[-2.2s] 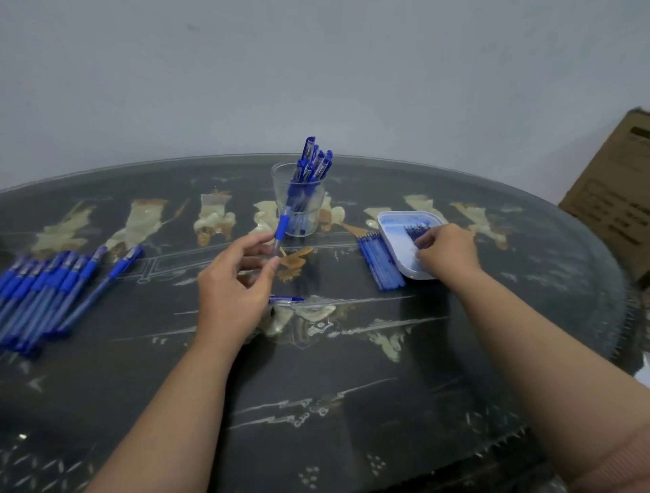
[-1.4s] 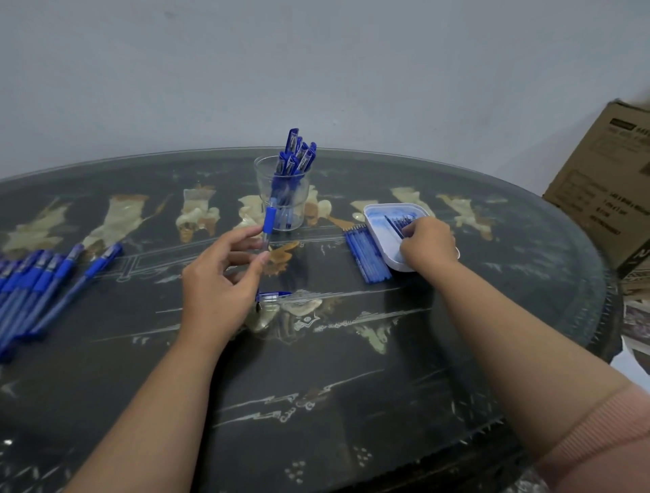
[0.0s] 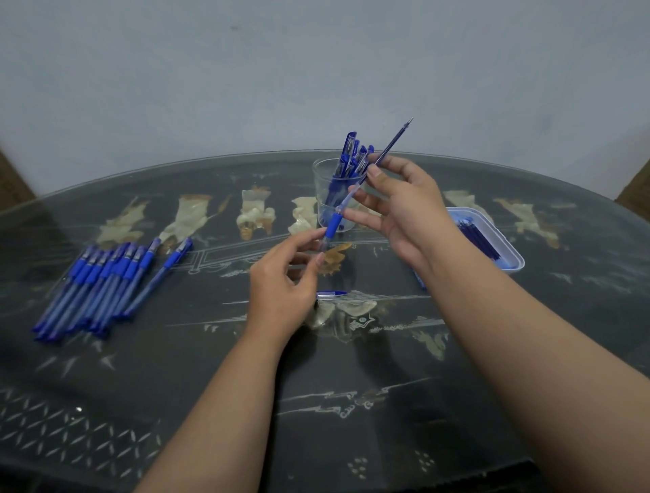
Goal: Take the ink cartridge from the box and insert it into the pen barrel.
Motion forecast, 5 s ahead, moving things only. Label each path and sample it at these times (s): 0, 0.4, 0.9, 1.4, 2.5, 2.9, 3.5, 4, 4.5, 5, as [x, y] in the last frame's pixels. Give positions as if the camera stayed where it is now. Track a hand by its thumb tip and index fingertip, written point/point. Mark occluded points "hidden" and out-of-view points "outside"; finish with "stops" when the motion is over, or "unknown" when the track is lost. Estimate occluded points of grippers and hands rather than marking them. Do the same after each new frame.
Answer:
blue pen barrel with rubber grip: [325, 242] [324, 243] [317, 241] [316, 240] [291, 248] [304, 261] stops
dark blue ink cartridge: [382, 156] [373, 142] [333, 185] [324, 216] hidden hidden hidden hidden hidden hidden
small metal pen tip: hidden hidden hidden hidden hidden [344, 211] [331, 231] [332, 229] stops
left hand: [321, 263]/[326, 230] [320, 262]/[325, 231] [314, 257]/[318, 226] [313, 258]/[317, 227] [288, 268]/[291, 239] [295, 278]/[306, 251] [298, 278]/[314, 252] stops
right hand: [367, 175]/[364, 165] [358, 178]/[356, 169] [328, 203]/[324, 203] [327, 206]/[323, 202] [317, 283]/[317, 284] [352, 211]/[353, 196] [326, 226]/[334, 230] [333, 222]/[335, 220] [326, 229]/[337, 232] [332, 232]/[331, 218]

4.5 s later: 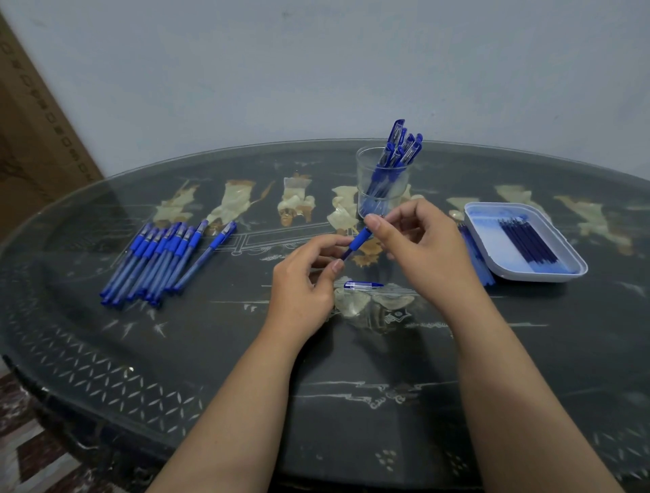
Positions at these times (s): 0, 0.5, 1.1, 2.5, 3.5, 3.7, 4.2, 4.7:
blue pen barrel with rubber grip: [347, 253] [345, 254] [340, 248] [346, 251] [344, 251] [343, 237] [401, 108] [369, 161]
blue pen cap: [363, 286] [363, 286] [385, 230] [375, 209] [371, 210] [375, 193] [446, 56] [379, 121]
small metal pen tip: [375, 218] [377, 216] [361, 212] hidden hidden hidden hidden hidden
left hand: [335, 267]/[354, 242] [335, 267]/[353, 243] [330, 265]/[346, 239] [336, 268]/[352, 242] [335, 268]/[349, 240] [334, 251]/[344, 231] [297, 270]/[294, 254] [299, 267]/[295, 255]
right hand: [367, 219]/[378, 223] [373, 222]/[373, 208] [384, 241]/[381, 210] [371, 223]/[381, 216] [367, 221]/[378, 206] [374, 205]/[386, 186] [447, 66]/[470, 39] [380, 124]/[386, 112]

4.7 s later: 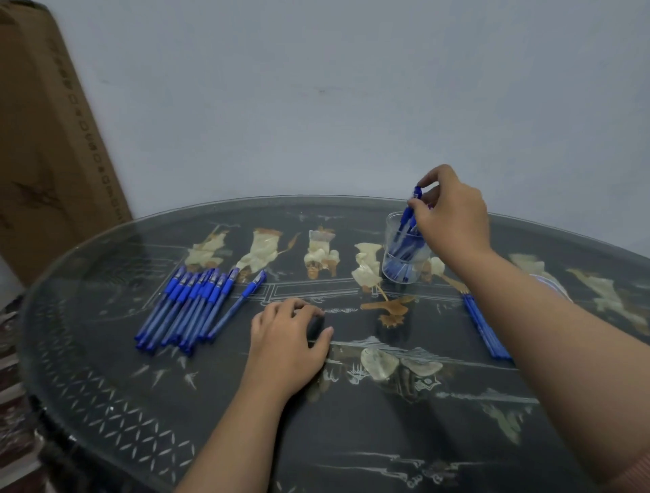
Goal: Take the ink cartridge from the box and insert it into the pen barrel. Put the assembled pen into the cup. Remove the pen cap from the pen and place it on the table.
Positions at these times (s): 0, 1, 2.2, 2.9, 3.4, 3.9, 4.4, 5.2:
blue pen cap: [415, 197] [406, 222] stops
blue pen barrel with rubber grip: [236, 306] [236, 306] [266, 317] [439, 347] [457, 353] [455, 351] [454, 350] [449, 351]
blue pen cap: [260, 278] [260, 278] [260, 295] [390, 333] [403, 341] stops
left hand: [331, 324]/[326, 311] [261, 307]/[259, 292] [205, 322]/[203, 302] [396, 345]/[403, 319] [402, 346]/[411, 338] [396, 337]/[412, 335] [399, 337]/[413, 336] [395, 330]/[408, 336]
right hand: [415, 200]/[421, 190] [355, 280]/[353, 279] [289, 322]/[275, 303] [448, 350]/[414, 336] [425, 354]/[419, 338] [431, 348]/[426, 338] [432, 348]/[427, 338] [438, 350]/[426, 340]

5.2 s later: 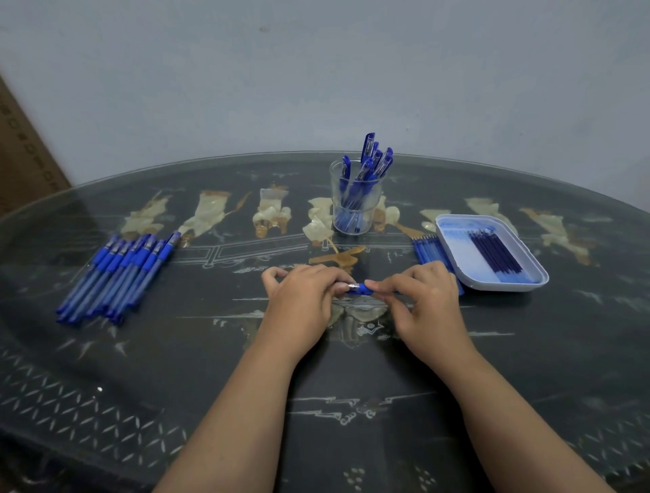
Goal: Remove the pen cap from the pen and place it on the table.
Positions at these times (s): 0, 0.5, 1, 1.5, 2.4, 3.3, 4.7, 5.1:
blue pen barrel with rubber grip: [378, 292] [377, 291] [378, 289] [377, 287] [376, 289] [390, 281] [379, 282] [378, 281]
blue pen cap: [350, 288] [349, 287] [346, 284] [347, 283] [340, 284] [334, 286] [349, 300] [349, 300]
small metal pen tip: hidden hidden hidden hidden hidden [358, 274] [341, 277] [342, 277]
left hand: [338, 279]/[351, 285] [333, 276]/[353, 284] [349, 287]/[359, 282] [342, 281]/[356, 280] [346, 283]/[356, 275] [338, 286]/[335, 285] [348, 277]/[344, 270] [350, 285]/[346, 269]
right hand: [381, 295]/[369, 286] [380, 290]/[371, 291] [381, 294]/[369, 287] [384, 292]/[370, 286] [381, 293]/[370, 290] [392, 288]/[382, 283] [375, 290]/[361, 277] [374, 289]/[361, 275]

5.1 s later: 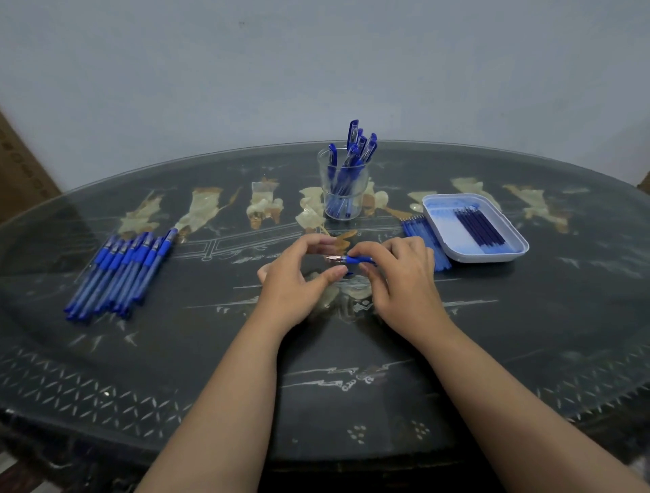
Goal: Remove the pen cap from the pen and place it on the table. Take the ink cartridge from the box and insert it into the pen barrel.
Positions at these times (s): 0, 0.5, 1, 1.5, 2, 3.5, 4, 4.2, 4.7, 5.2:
blue pen barrel with rubber grip: [370, 260] [370, 262] [369, 262] [368, 263] [370, 261] [360, 258] [351, 255] [352, 259] [355, 260] [351, 257]
pale blue used ink cartridge: hidden hidden hidden hidden hidden hidden hidden [363, 222] [374, 219] [407, 173]
left hand: [343, 265]/[338, 251] [341, 255]/[338, 252] [344, 263]/[336, 244] [339, 259]/[342, 252] [313, 252]/[325, 233] [361, 275]/[346, 252] [351, 276]/[349, 246] [348, 278]/[352, 248] [350, 281]/[355, 253] [343, 278]/[352, 249]
right hand: [366, 268]/[353, 256] [368, 269]/[352, 258] [367, 270]/[353, 258] [367, 271]/[352, 259] [367, 268]/[354, 257] [356, 241]/[361, 235] [362, 236]/[364, 209] [362, 236]/[356, 207] [380, 218]/[380, 194] [425, 154]/[425, 138]

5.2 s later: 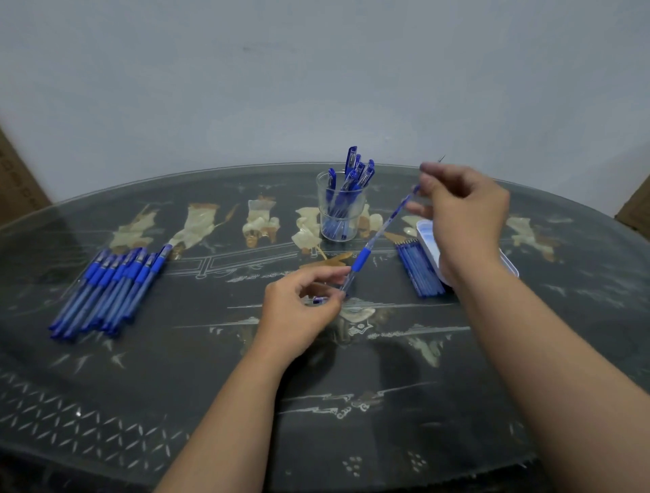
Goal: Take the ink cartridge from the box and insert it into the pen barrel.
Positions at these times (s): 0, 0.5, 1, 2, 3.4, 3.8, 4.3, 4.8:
blue pen barrel with rubber grip: [348, 281] [318, 258] [319, 256] [319, 256] [318, 257] [319, 258] [336, 268] [336, 268]
pale blue used ink cartridge: [405, 201] [402, 272] [406, 274] [407, 275] [402, 270] hidden hidden hidden
dark blue ink cartridge: hidden hidden hidden hidden [444, 242] [398, 216] [383, 177] [384, 178]
left hand: [340, 301]/[350, 273] [316, 280]/[317, 250] [317, 279]/[319, 250] [317, 279]/[317, 250] [316, 280]/[316, 253] [318, 281]/[320, 253] [327, 291]/[337, 261] [327, 291]/[336, 263]
right hand: [422, 184]/[423, 169] [396, 246]/[394, 238] [392, 254]/[392, 249] [394, 252]/[391, 246] [463, 252]/[442, 246] [398, 221]/[391, 203] [378, 191]/[379, 171] [379, 195]/[379, 177]

